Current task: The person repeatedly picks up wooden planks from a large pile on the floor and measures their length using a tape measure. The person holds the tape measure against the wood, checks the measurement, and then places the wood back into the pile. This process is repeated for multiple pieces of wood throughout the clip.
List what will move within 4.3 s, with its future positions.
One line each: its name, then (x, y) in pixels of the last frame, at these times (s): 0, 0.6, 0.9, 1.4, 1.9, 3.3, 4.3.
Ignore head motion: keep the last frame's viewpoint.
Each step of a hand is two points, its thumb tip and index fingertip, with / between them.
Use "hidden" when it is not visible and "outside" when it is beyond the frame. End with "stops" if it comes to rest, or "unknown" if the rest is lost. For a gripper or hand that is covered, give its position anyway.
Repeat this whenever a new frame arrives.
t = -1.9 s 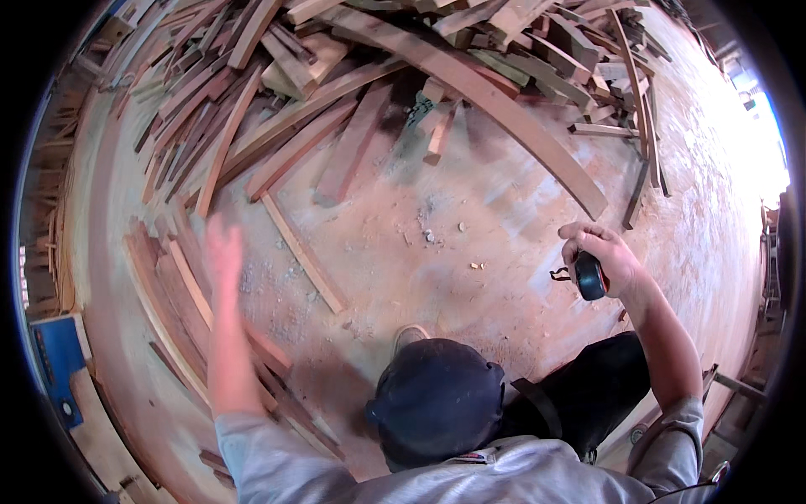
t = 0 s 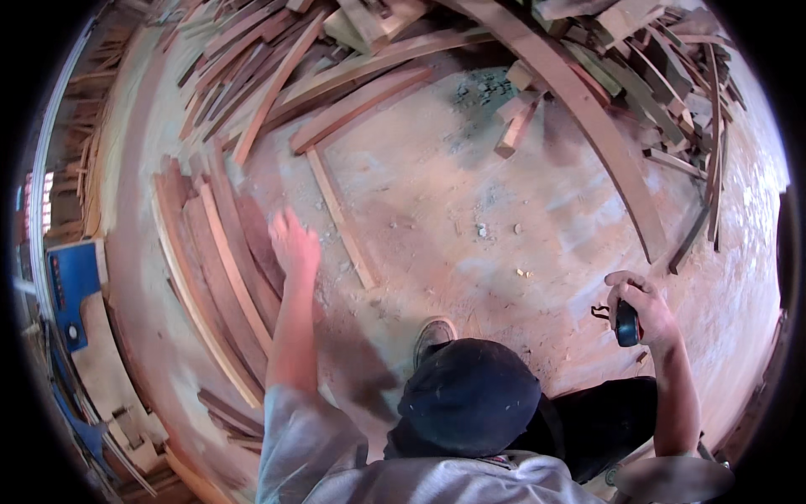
black tape measure: (627, 320) (623, 360) (599, 388) (608, 372) (611, 372) (657, 401) (652, 380)
short orange-red plank: (360, 107) (379, 107) (384, 175) (337, 239) (233, 267) (268, 294) (268, 294)
long brown plank: (569, 91) (569, 91) (569, 91) (569, 91) (569, 91) (552, 128) (581, 183)
left hand: (306, 230)/(285, 210) (347, 157)/(334, 141) (373, 214)/(379, 215) (348, 270)/(351, 262) (273, 298)/(248, 288) (544, 138)/(543, 136) (557, 161)/(558, 165)
right hand: (621, 286)/(609, 284) (614, 334)/(605, 331) (580, 371)/(566, 363) (599, 349)/(579, 340) (598, 346)/(582, 334) (658, 373)/(654, 354) (633, 391)/(641, 385)

